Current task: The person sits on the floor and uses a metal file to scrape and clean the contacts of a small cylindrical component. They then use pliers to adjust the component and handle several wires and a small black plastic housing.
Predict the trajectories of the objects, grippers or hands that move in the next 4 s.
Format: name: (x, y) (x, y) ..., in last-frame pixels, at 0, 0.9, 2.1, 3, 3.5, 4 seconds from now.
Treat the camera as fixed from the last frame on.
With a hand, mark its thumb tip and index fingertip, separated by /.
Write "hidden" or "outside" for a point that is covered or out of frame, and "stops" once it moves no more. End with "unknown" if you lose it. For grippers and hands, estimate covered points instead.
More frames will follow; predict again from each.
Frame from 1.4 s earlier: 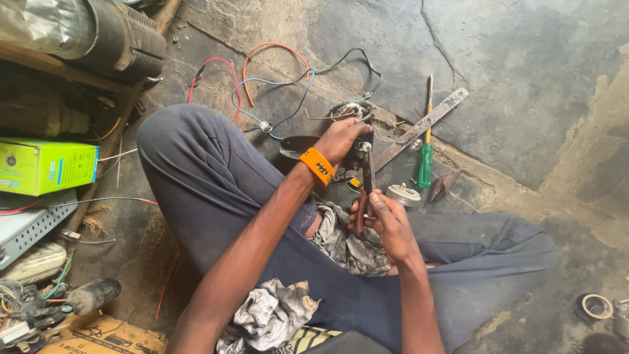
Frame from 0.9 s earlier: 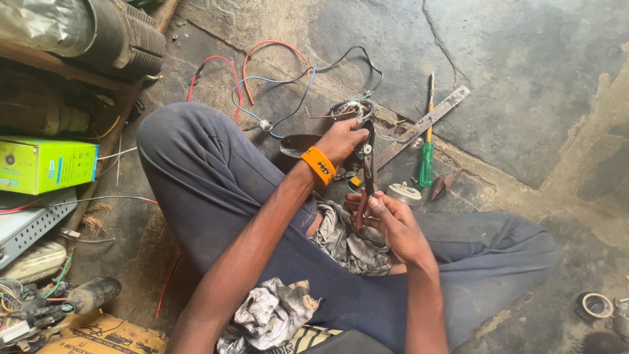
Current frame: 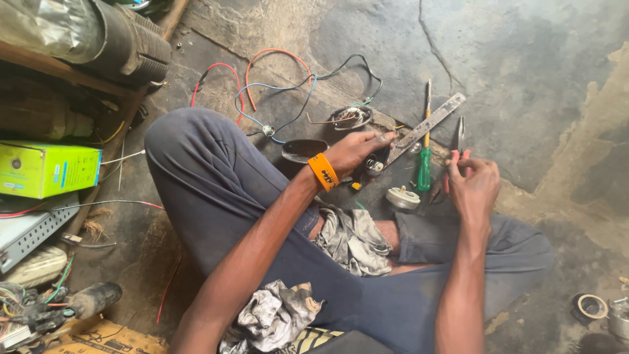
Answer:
black plastic housing with metal socket: (375, 160) (380, 173) (383, 179) (383, 179) (384, 176) (386, 173)
left hand: (390, 135)/(390, 152) (396, 151)/(397, 165) (399, 168)/(400, 176) (370, 202)/(403, 161) (371, 201)/(404, 157) (374, 197)/(403, 154)
right hand: (450, 161)/(460, 161) (379, 187)/(384, 173) (383, 187)/(392, 181) (390, 202)/(386, 187) (387, 204)/(384, 185) (389, 196)/(385, 177)

